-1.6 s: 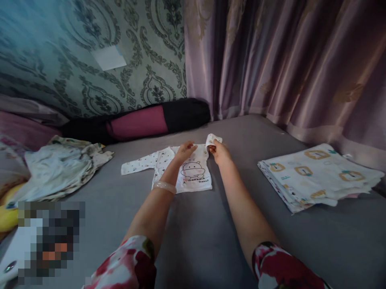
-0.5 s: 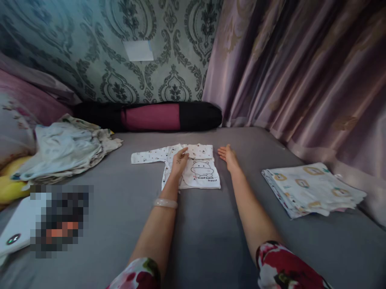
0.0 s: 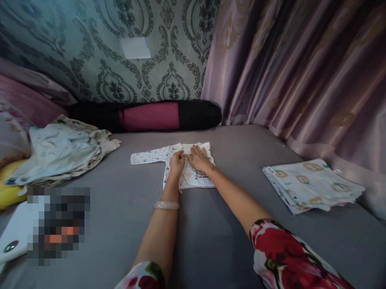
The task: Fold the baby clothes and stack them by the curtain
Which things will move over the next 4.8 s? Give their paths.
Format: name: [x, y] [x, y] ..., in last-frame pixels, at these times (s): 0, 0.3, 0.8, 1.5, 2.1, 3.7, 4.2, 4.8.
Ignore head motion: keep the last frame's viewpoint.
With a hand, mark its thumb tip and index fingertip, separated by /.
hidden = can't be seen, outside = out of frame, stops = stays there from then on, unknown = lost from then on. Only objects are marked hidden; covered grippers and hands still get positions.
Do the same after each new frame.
left hand: [184, 155]/[184, 151] [183, 157]/[184, 152] [184, 156]/[185, 152] [184, 157]/[185, 153] [148, 154]/[148, 153] [139, 151]/[139, 154] [136, 152]/[138, 145] [135, 149]/[137, 140]
right hand: [188, 155]/[191, 148] [189, 155]/[194, 148] [201, 152]/[207, 145] [198, 151]/[203, 145] [177, 154]/[180, 146] [175, 157]/[178, 150] [173, 153]/[172, 152] [164, 156]/[166, 147]

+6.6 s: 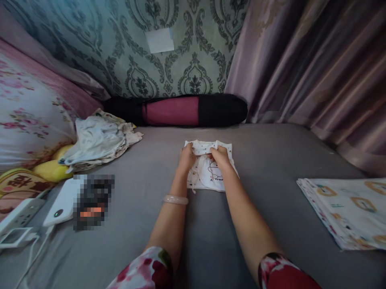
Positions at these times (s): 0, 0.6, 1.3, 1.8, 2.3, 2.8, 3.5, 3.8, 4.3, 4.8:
left hand: [191, 153]/[195, 144] [191, 152]/[195, 144] [201, 152]/[199, 147] [201, 153]/[200, 147] [200, 173]/[200, 164] [199, 172]/[199, 164] [183, 191]/[185, 187] [184, 190]/[187, 191] [181, 184]/[187, 180] [179, 183]/[190, 180]
right hand: [211, 149]/[209, 149] [219, 150]/[218, 147] [205, 153]/[205, 147] [205, 153]/[207, 147] [218, 174]/[221, 164] [220, 174]/[222, 164] [238, 195]/[230, 191] [239, 193]/[228, 190] [237, 189]/[227, 182] [234, 185]/[226, 180]

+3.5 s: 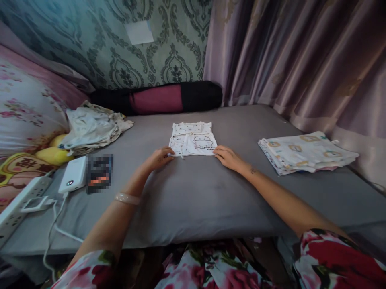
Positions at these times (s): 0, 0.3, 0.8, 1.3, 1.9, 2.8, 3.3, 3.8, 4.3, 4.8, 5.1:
white patterned baby shirt: [193, 139] [193, 139] [192, 139] [192, 137] [194, 149] [194, 139] stops
left hand: [174, 157]/[176, 156] [174, 156]/[177, 158] [172, 154]/[177, 151] [171, 153]/[179, 150] [170, 164]/[179, 164] [175, 135]/[177, 133] [174, 134]/[176, 134] [173, 134]/[172, 134] [168, 133]/[166, 132] [191, 135]/[191, 137] [190, 137]/[189, 135]
right hand: [216, 155]/[211, 154] [217, 154]/[209, 153] [215, 152]/[208, 149] [213, 149]/[207, 147] [224, 162]/[210, 160] [211, 130]/[209, 129] [210, 130]/[211, 131] [213, 129]/[214, 131] [218, 127]/[217, 131] [193, 135]/[190, 133] [192, 138]/[190, 134]

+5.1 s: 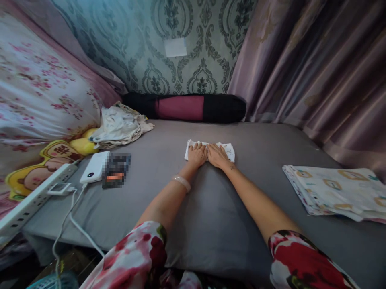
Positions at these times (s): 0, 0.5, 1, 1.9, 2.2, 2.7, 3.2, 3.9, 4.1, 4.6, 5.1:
left hand: [206, 149]/[206, 147] [206, 149]/[201, 143] [199, 148]/[194, 143] [199, 148]/[195, 143] [199, 149]/[193, 144] [206, 150]/[201, 144] [205, 149]/[201, 144] [201, 149]/[201, 146] [194, 148]/[196, 145] [190, 149]/[193, 144] [189, 148]/[191, 142]
right hand: [209, 151]/[206, 145] [209, 151]/[210, 145] [215, 151]/[217, 145] [220, 149]/[225, 144] [220, 151]/[225, 146] [211, 151]/[215, 145] [211, 151]/[214, 145] [208, 152]/[208, 147] [202, 149]/[203, 143] [198, 151]/[199, 145] [193, 150]/[195, 143]

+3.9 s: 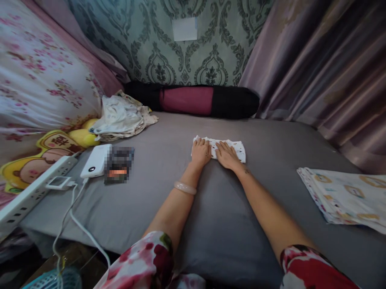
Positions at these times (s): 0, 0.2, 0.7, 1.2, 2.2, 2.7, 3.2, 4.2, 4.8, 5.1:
left hand: [209, 146]/[209, 143] [201, 145]/[203, 141] [197, 145]/[200, 140] [196, 145]/[198, 138] [187, 139]/[191, 133] [191, 140]/[196, 135] [200, 144]/[206, 138] [206, 144]/[209, 140] [212, 147]/[208, 142] [208, 145]/[204, 140]
right hand: [216, 150]/[216, 144] [210, 146]/[210, 140] [205, 148]/[206, 141] [200, 146]/[201, 139] [191, 149]/[192, 139] [201, 148]/[201, 141] [204, 147]/[204, 141] [222, 144]/[224, 139] [225, 146]/[229, 142] [228, 146]/[233, 143]

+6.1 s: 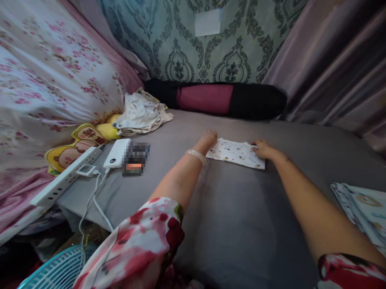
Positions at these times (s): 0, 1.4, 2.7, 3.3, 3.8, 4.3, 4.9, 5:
white patterned baby shirt: [236, 153] [244, 137] [233, 161] stops
left hand: [214, 145]/[217, 137] [216, 128]/[221, 126] [231, 155]/[233, 150] [229, 157]/[226, 148] [229, 158]/[222, 148] [221, 153]/[217, 146] [230, 158]/[227, 149] [229, 158]/[227, 149]
right hand: [252, 148]/[252, 145] [275, 140]/[270, 135] [234, 157]/[235, 149] [238, 160]/[244, 154] [245, 161]/[253, 156] [247, 161]/[254, 156] [236, 160]/[241, 153] [236, 161]/[240, 154]

